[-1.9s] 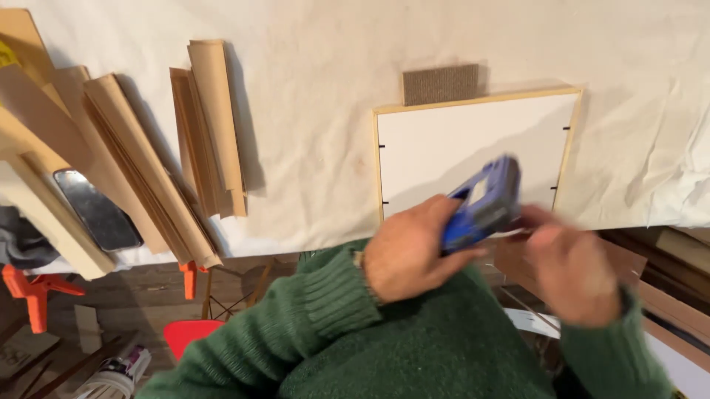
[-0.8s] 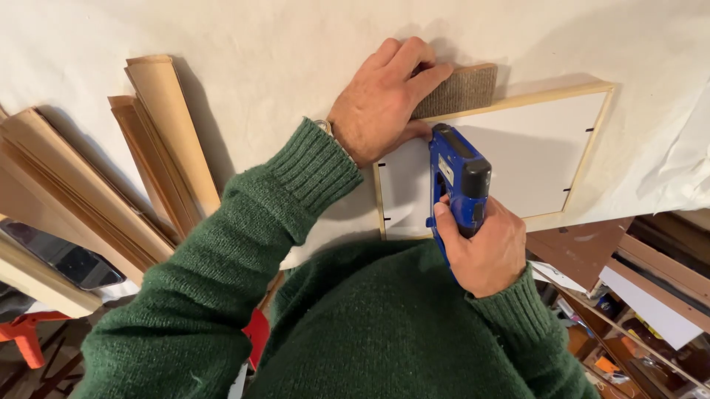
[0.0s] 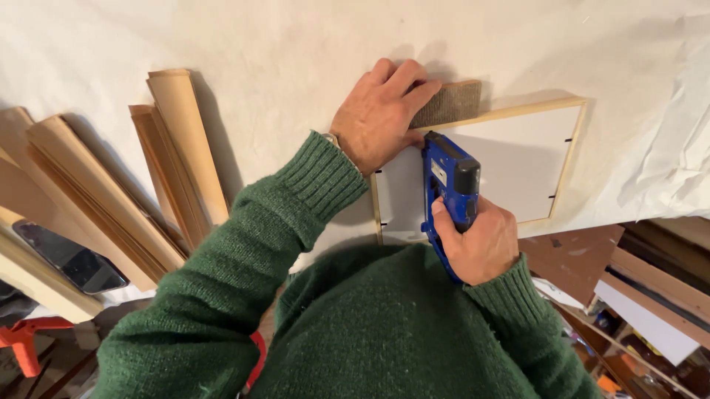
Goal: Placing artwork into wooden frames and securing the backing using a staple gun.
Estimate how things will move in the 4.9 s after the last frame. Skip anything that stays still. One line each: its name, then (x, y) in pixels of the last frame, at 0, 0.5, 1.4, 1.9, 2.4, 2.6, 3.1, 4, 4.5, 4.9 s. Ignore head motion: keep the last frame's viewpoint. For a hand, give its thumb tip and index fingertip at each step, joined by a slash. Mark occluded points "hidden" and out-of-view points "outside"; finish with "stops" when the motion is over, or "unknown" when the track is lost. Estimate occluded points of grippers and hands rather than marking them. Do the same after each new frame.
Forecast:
blue staple gun: (449, 186) (498, 187) (472, 171) (472, 167) (472, 169) (506, 184) (512, 183) (310, 226) (310, 203) (312, 191)
small brown block: (446, 103) (470, 88) (480, 84) (479, 80) (476, 82) (469, 82) (299, 263) (322, 242) (318, 237) (322, 229)
wooden frame with hand painting: (477, 173) (455, 177) (421, 166) stops
left hand: (416, 143)/(436, 77) (434, 130)/(453, 61) (443, 125)/(474, 58) (441, 121)/(472, 56) (443, 122)/(462, 62) (440, 108)/(444, 62) (309, 252)/(291, 251) (329, 236)/(287, 207) (331, 236)/(296, 199) (330, 232)/(298, 194)
right hand: (438, 203)/(448, 207) (480, 200)/(487, 197) (459, 191)/(468, 198) (458, 187)/(469, 195) (462, 189)/(470, 194) (492, 201)/(491, 195) (510, 193)/(502, 189) (346, 199)/(323, 173) (343, 176)/(328, 154) (346, 166)/(341, 145)

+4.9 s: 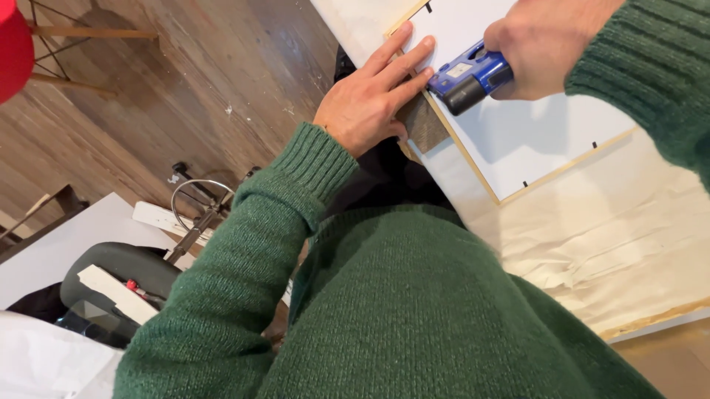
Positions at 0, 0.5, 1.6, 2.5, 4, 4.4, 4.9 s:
blue staple gun: (472, 78) (508, 111) (512, 137) outside (551, 256) stops
small brown block: (422, 123) (443, 158) (454, 166) (454, 165) (259, 9) stops
wooden frame with hand painting: (516, 78) (493, 71) (494, 57) (494, 57) (499, 137) outside outside
left hand: (394, 139)/(429, 73) (418, 170)/(451, 97) (424, 184)/(462, 130) (442, 175)/(452, 158) (421, 90)/(415, 53) outside outside
right hand: (502, 89)/(517, 68) (536, 118)/(549, 90) (539, 154)/(549, 124) (693, 180)/(703, 177) (526, 204)/(522, 203) outside outside

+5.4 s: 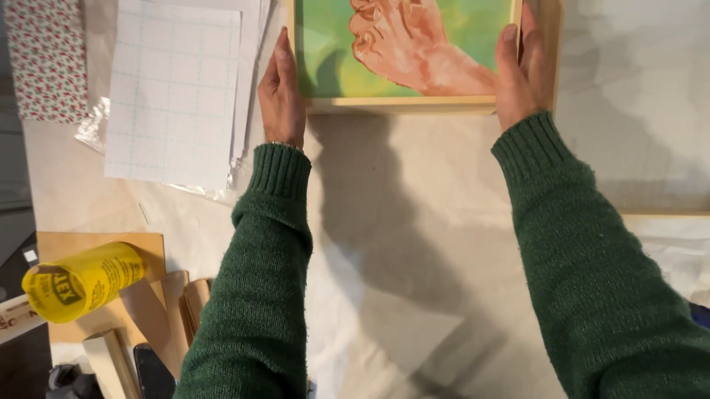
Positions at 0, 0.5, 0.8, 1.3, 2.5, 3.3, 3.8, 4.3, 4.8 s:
wooden frame with hand painting: (405, 31) (416, 35) (416, 40) (430, 12) stops
left hand: (282, 53)/(284, 30) (321, 118)/(308, 79) (317, 106)/(302, 105) (324, 123)/(310, 127) (634, 320)/(628, 297) outside (675, 196)/(631, 183) (464, 377)/outside outside
right hand: (510, 29)/outside (492, 121)/(513, 82) (503, 115)/(517, 93) (511, 121)/(524, 127) (675, 338)/(673, 333) outside outside (672, 352)/outside (658, 394)/outside

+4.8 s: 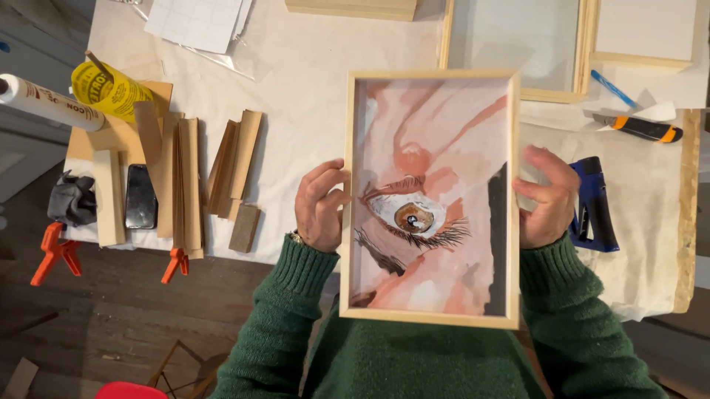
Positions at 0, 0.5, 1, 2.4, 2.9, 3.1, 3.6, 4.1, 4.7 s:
wooden frame with eye painting: (430, 197) (446, 176) (451, 182) (414, 214) (422, 213) (422, 214) (419, 216) (424, 198) (395, 202)
left hand: (355, 190)/(343, 191) (441, 218)/(428, 186) (354, 123)/(347, 106) (359, 214)/(365, 214) (365, 212)/(373, 212) (366, 212)/(375, 213) (363, 213)/(372, 214) (360, 210)/(365, 204) (374, 260)/(375, 245)
right hand: (493, 179)/(521, 179) (470, 176)/(489, 143) (430, 196)/(385, 192) (467, 223)/(455, 217) (475, 225)/(463, 217) (476, 225)/(463, 219) (472, 227)/(460, 221) (474, 223)/(472, 221) (420, 165)/(415, 155)

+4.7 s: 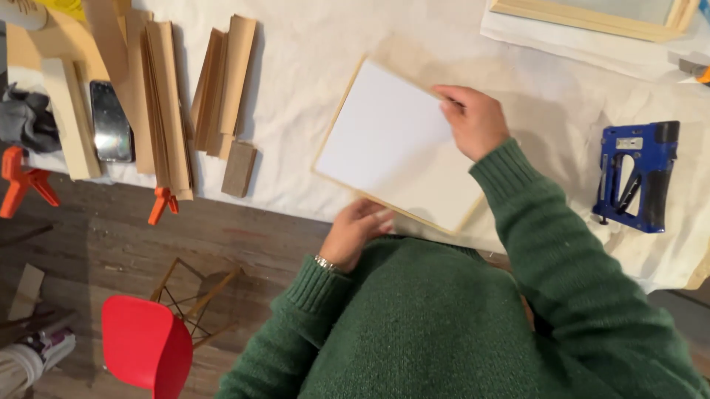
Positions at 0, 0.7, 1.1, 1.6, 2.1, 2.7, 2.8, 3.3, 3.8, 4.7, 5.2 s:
blue staple gun: (636, 175) (636, 175) (630, 179) (535, 147) (374, 123) (367, 121) (367, 120) (369, 125) (372, 132) (369, 154) (376, 156)
small brown block: (238, 168) (238, 168) (273, 174) (332, 116) (326, 97) (326, 97) (325, 96) (325, 96) (327, 110) (323, 120) (328, 127)
wooden frame with eye painting: (408, 146) (413, 159) (413, 159) (413, 159) (413, 159) (413, 159) (413, 159) (413, 159) (423, 144) (435, 121) (435, 121)
left hand: (378, 213)/(381, 194) (289, 197)/(273, 189) (283, 188)/(259, 177) (355, 139)/(324, 109) (367, 142)/(349, 94) (369, 138)/(350, 94) (370, 138)/(350, 94) (369, 137)/(350, 97) (367, 148)/(349, 105) (361, 156)/(347, 116) (337, 180)/(334, 118)
right hand: (445, 105)/(440, 90) (513, 134)/(518, 113) (626, 159)/(640, 162) (530, 157)/(544, 133) (380, 143)/(381, 124) (376, 141)/(374, 120) (377, 141)/(376, 120) (380, 143)/(376, 123) (381, 148)/(378, 127) (379, 172)/(374, 147) (376, 178)/(384, 147)

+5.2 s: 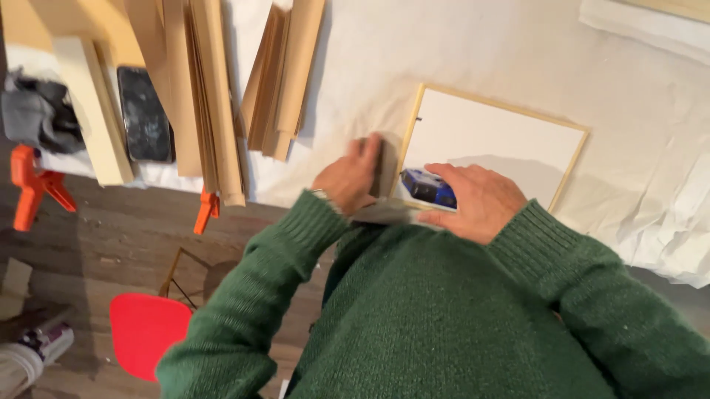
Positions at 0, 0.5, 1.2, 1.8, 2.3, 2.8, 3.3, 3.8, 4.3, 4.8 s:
blue staple gun: (430, 188) (457, 198) (433, 150) (546, 111) (546, 115) (547, 120) (549, 120) (532, 128) (513, 168) (511, 167)
small brown block: (383, 164) (540, 139) (569, 123) (577, 112) (575, 115) (569, 116) (568, 117) (566, 127) (542, 165) (542, 166)
left hand: (373, 201)/(371, 132) (447, 229)/(414, 224) (428, 148)/(429, 145) (529, 118)/(537, 96) (528, 119)/(537, 99) (535, 124)/(525, 113) (537, 124)/(522, 114) (518, 135)/(507, 124) (495, 183)/(486, 164) (496, 183)/(485, 163)
right hand: (428, 211)/(435, 172) (553, 121)/(523, 116) (560, 134)/(586, 128) (552, 128)/(597, 110) (553, 133)/(594, 114) (550, 131)/(585, 117) (549, 133)/(585, 115) (546, 145)/(582, 109) (528, 177)/(560, 143) (527, 174)/(563, 142)

